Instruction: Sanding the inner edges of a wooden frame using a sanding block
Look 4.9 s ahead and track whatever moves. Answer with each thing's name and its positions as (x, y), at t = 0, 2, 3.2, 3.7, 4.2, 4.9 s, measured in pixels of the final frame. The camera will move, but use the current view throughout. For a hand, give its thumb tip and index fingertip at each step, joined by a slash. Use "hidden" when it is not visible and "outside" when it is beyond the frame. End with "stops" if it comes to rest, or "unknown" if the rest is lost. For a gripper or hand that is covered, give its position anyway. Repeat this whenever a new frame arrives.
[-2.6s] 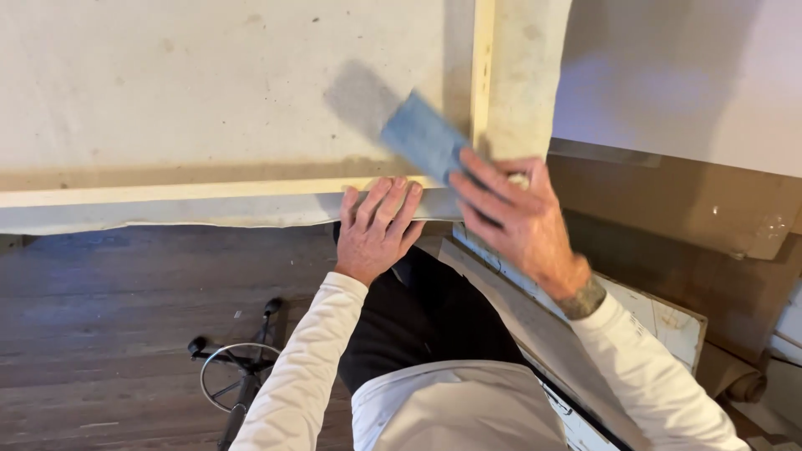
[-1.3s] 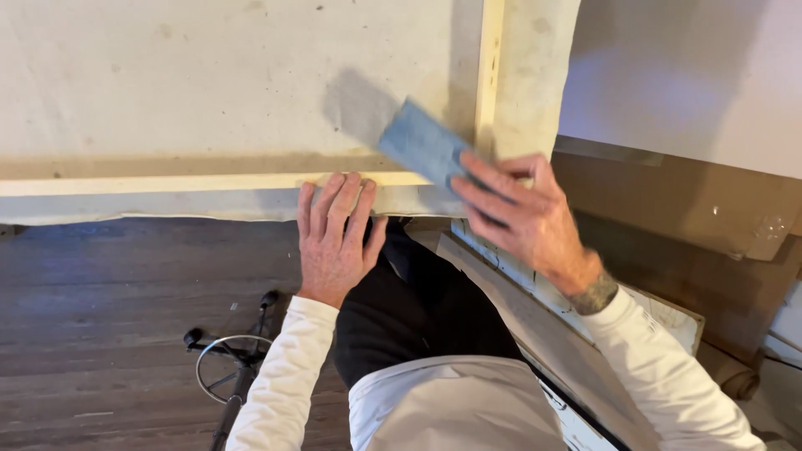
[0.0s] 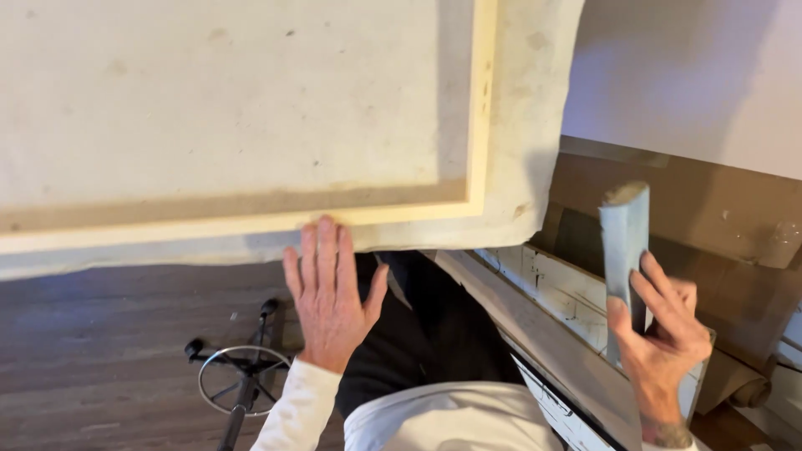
blue sanding block: (625, 266) hidden hidden hidden outside outside
large light wooden frame: (301, 222) outside outside outside outside (65, 152)

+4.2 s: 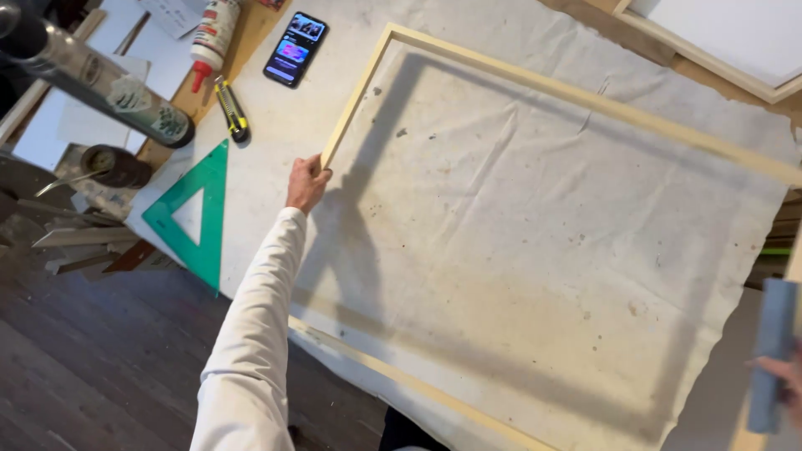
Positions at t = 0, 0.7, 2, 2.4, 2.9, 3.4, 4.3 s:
blue sanding block: (771, 356) (719, 381) outside outside outside outside outside
large light wooden frame: (539, 257) (459, 385) outside stops
left hand: (328, 172)/(321, 175) (379, 179)/(351, 177) outside outside outside outside outside/(526, 436)
right hand: (757, 358)/(754, 352) (708, 391)/(739, 370) outside outside outside outside outside

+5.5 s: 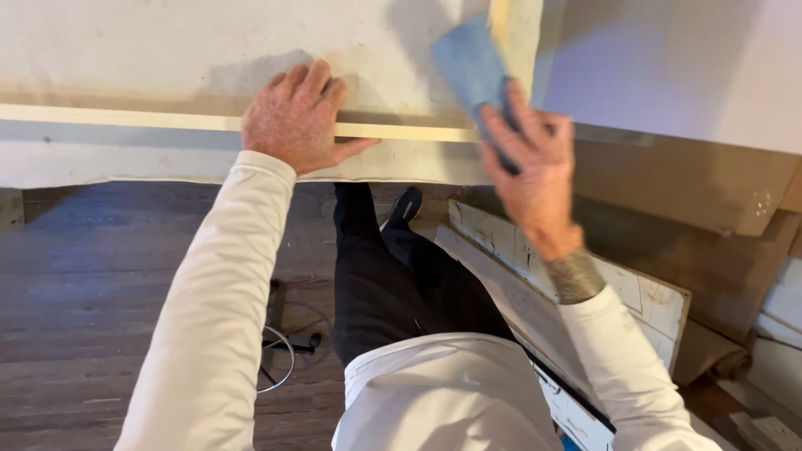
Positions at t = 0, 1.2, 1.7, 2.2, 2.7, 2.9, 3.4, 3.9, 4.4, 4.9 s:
blue sanding block: (484, 95) (474, 94) (507, 113) (458, 134) (492, 89) (486, 129) (460, 100) (507, 94) (449, 125) (489, 82)
large light wooden frame: (301, 128) (292, 127) (291, 124) (294, 125) (290, 125) (292, 124) (290, 124) (289, 121) (290, 122) (283, 120)
right hand: (477, 146)/(486, 104) (462, 153)/(472, 106) (502, 152)/(507, 123) (466, 169)/(457, 148) (494, 134)/(490, 107) (499, 172)/(488, 147) (470, 148)/(458, 128) (499, 145)/(494, 122) (463, 163)/(454, 144) (480, 142)/(478, 114)

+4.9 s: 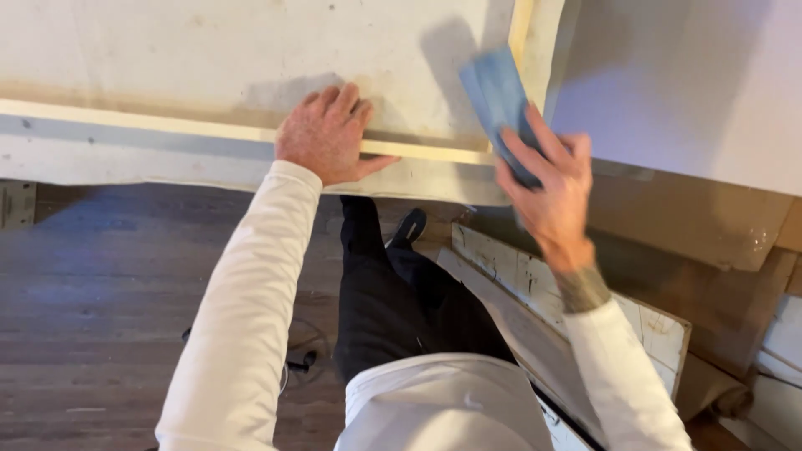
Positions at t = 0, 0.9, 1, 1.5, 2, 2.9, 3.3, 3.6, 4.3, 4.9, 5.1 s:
blue sanding block: (506, 118) (492, 155) (506, 132) (470, 158) (507, 133) (502, 157) (507, 138) (509, 140) (504, 120) (511, 137) (483, 164)
right hand: (496, 171)/(496, 145) (491, 198)/(492, 165) (503, 171)/(507, 145) (474, 195)/(470, 172) (506, 170)/(508, 145) (492, 194)/(498, 164) (495, 180)/(502, 152) (501, 186)/(506, 153) (498, 169)/(503, 142) (504, 183)/(511, 152) (495, 198)/(494, 170)

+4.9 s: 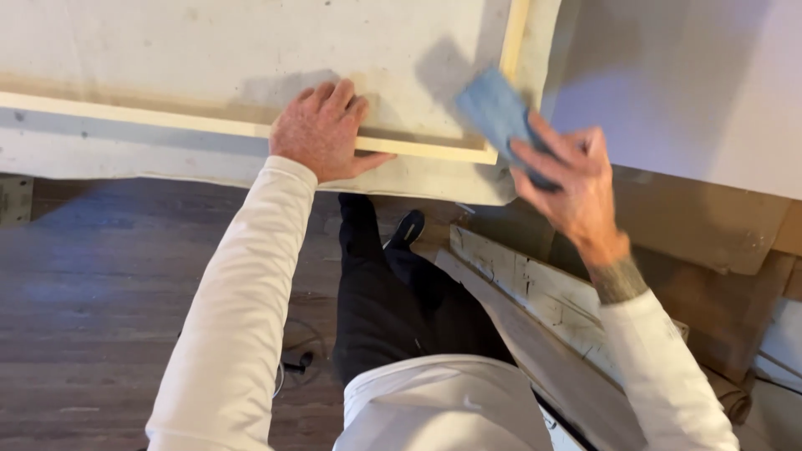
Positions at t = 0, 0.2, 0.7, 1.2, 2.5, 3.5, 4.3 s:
blue sanding block: (510, 128) (482, 155) (496, 107) (482, 144) (452, 147) (452, 153) (507, 116)
right hand: (503, 174)/(510, 143) (493, 190)/(492, 161) (499, 163)/(501, 133) (487, 185)/(491, 157) (472, 179)/(467, 151) (474, 180)/(466, 154) (499, 162)/(505, 137)

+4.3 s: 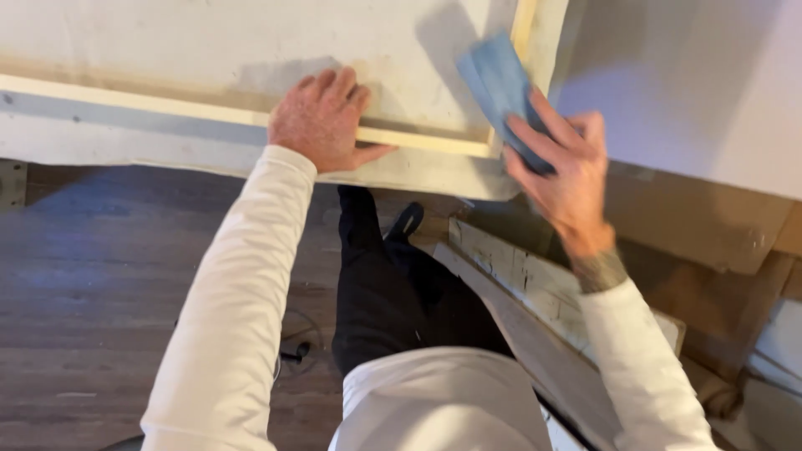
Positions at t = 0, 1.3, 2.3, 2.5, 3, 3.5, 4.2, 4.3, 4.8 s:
blue sanding block: (509, 104) (497, 92) (479, 87) (503, 120) (469, 113) (515, 115) (504, 103) (470, 130) (519, 122)
right hand: (500, 152)/(507, 125) (486, 142)/(494, 116) (482, 140)/(487, 115) (496, 165)/(502, 130) (475, 155)/(482, 121) (502, 158)/(512, 130) (499, 152)/(504, 127) (483, 169)/(485, 137) (508, 168)/(517, 136)

